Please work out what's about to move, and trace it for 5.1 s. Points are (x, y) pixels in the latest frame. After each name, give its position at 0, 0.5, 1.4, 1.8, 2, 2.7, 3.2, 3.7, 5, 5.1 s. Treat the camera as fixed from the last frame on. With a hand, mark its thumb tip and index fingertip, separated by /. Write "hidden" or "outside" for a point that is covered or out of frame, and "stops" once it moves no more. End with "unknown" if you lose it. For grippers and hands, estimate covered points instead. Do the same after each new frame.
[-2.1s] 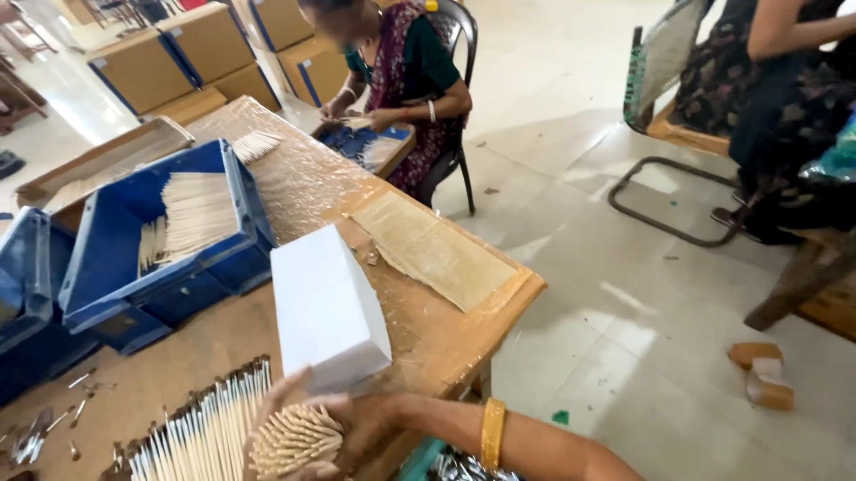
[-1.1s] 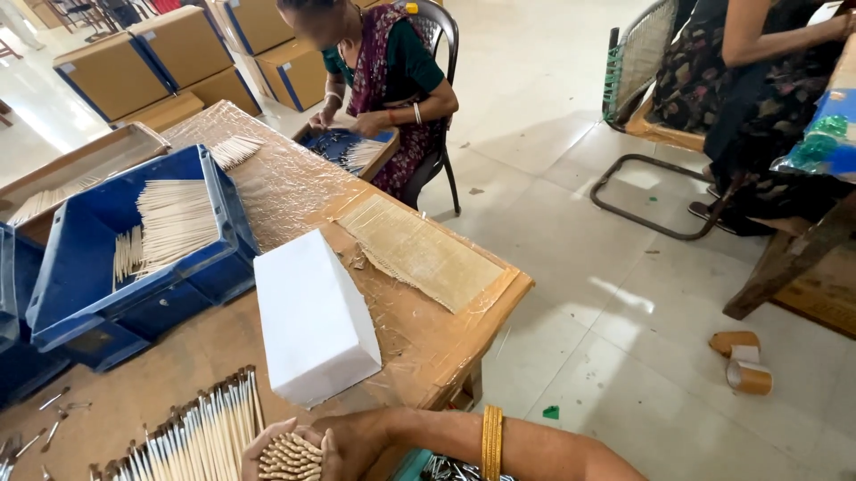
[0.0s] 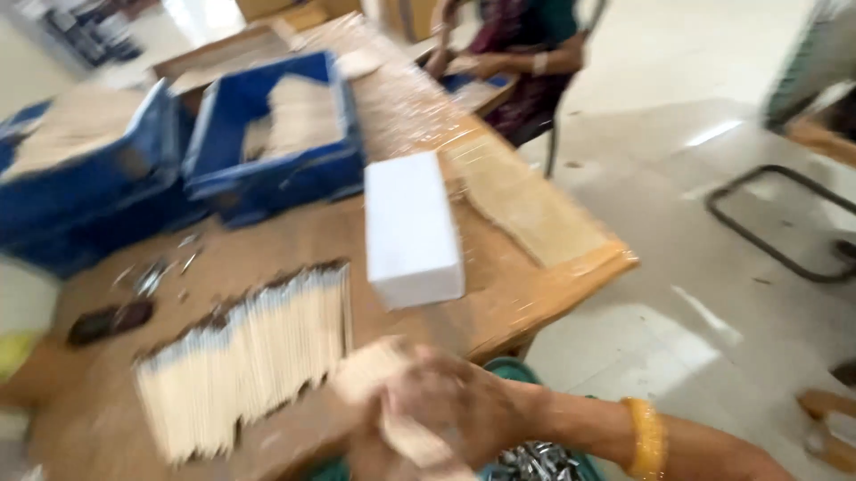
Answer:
bundle of wooden brush handles: (401, 417) (470, 354) (511, 266) stops
left hand: (371, 392)/(379, 353) (419, 366)/(410, 328) (474, 300)/(477, 277) (475, 304)/(479, 277) (474, 303)/(479, 277) stops
right hand: (414, 453)/(385, 393) (453, 345)/(478, 329) (475, 247)/(493, 251) stops

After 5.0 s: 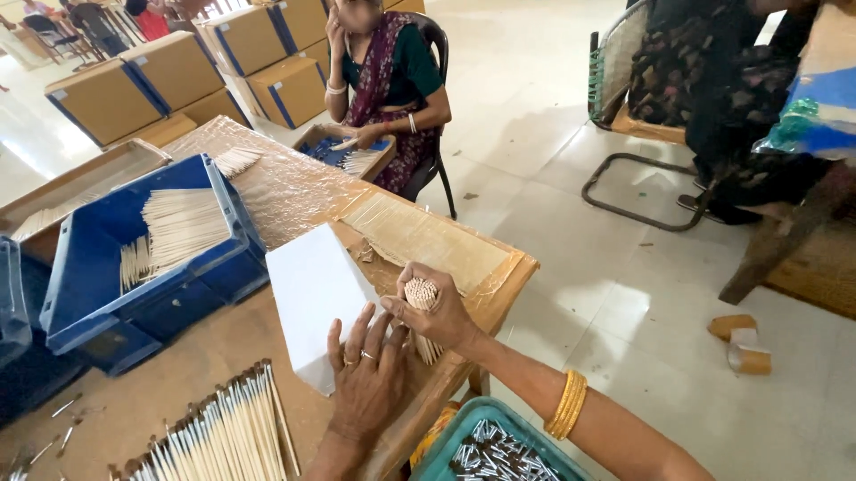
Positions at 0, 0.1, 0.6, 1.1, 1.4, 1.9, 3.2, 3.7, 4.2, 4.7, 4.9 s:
white cardboard box: (321, 303) (321, 303) (318, 302) (321, 294) (319, 295) (317, 292) stops
left hand: (401, 351)/(399, 326) (400, 351)/(398, 325) (393, 345)/(390, 320) (375, 335)/(371, 333) (371, 334)/(370, 326) (363, 337)/(313, 315) (368, 338)/(266, 323) (366, 335)/(264, 320) (368, 335)/(260, 323) stops

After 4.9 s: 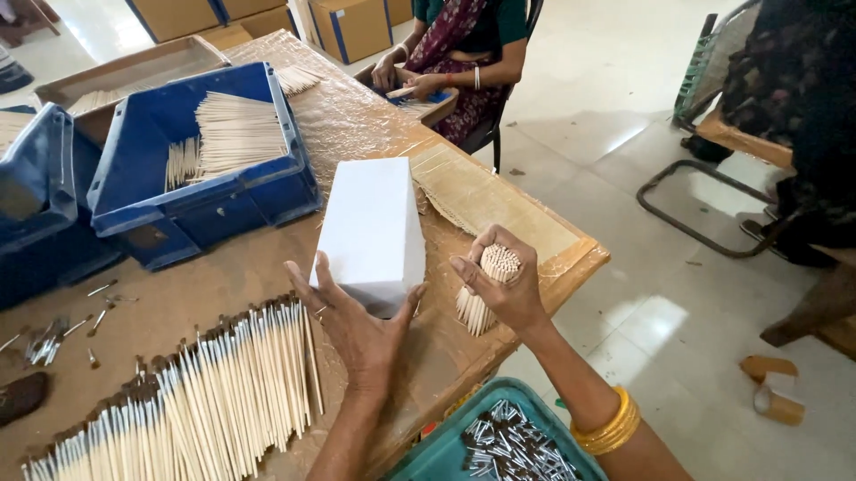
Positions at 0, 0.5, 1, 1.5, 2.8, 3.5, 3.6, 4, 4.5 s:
bundle of wooden brush handles: (490, 281) (493, 281) (479, 200) (371, 185) (478, 246) (486, 239) stops
white cardboard box: (370, 232) (367, 235) (302, 220) (188, 208) (363, 236) (368, 234) (372, 236) (370, 237) (365, 233)
left hand: (423, 294)/(315, 252) (401, 281)/(302, 255) (305, 276)/(245, 283) (188, 323)/(179, 332) (397, 303)/(325, 259) (410, 295)/(334, 258) stops
right hand: (454, 260)/(475, 263) (460, 259)/(479, 261) (475, 155)/(496, 171) (340, 158)/(364, 163) (440, 223)/(460, 225) (459, 213)/(476, 218) stops

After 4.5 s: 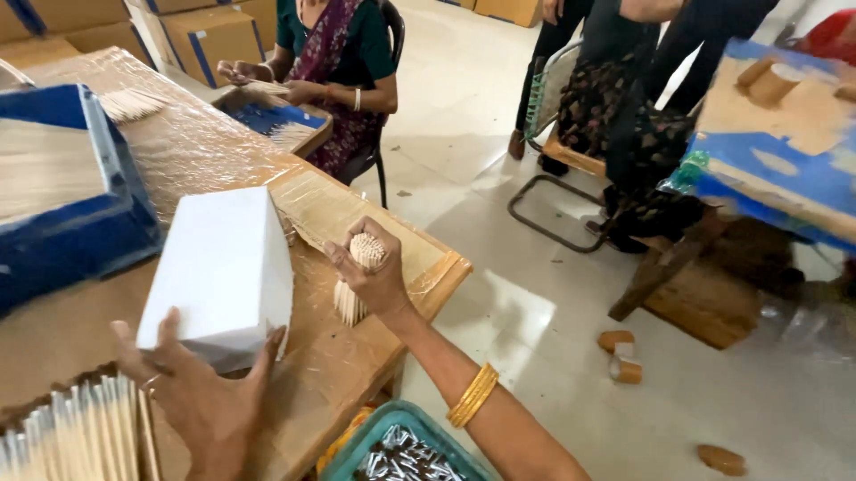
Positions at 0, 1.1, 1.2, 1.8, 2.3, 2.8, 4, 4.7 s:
bundle of wooden brush handles: (361, 269) (364, 272) (353, 269) (193, 212) (189, 224) (185, 228) (364, 162) (357, 182)
white cardboard box: (218, 275) (167, 265) (127, 253) outside outside outside (95, 236) (178, 256)
left hand: (280, 341)/(172, 311) (218, 323)/(94, 331) (163, 329)/(47, 344) outside outside outside (178, 328)/(9, 338) (251, 331)/(126, 305)
right hand: (331, 245)/(350, 250) (347, 247)/(358, 251) (335, 235)/(346, 243) (150, 187)/(177, 193) (144, 204)/(174, 211) (140, 206)/(168, 211) (345, 127)/(358, 143) (334, 156)/(351, 162)

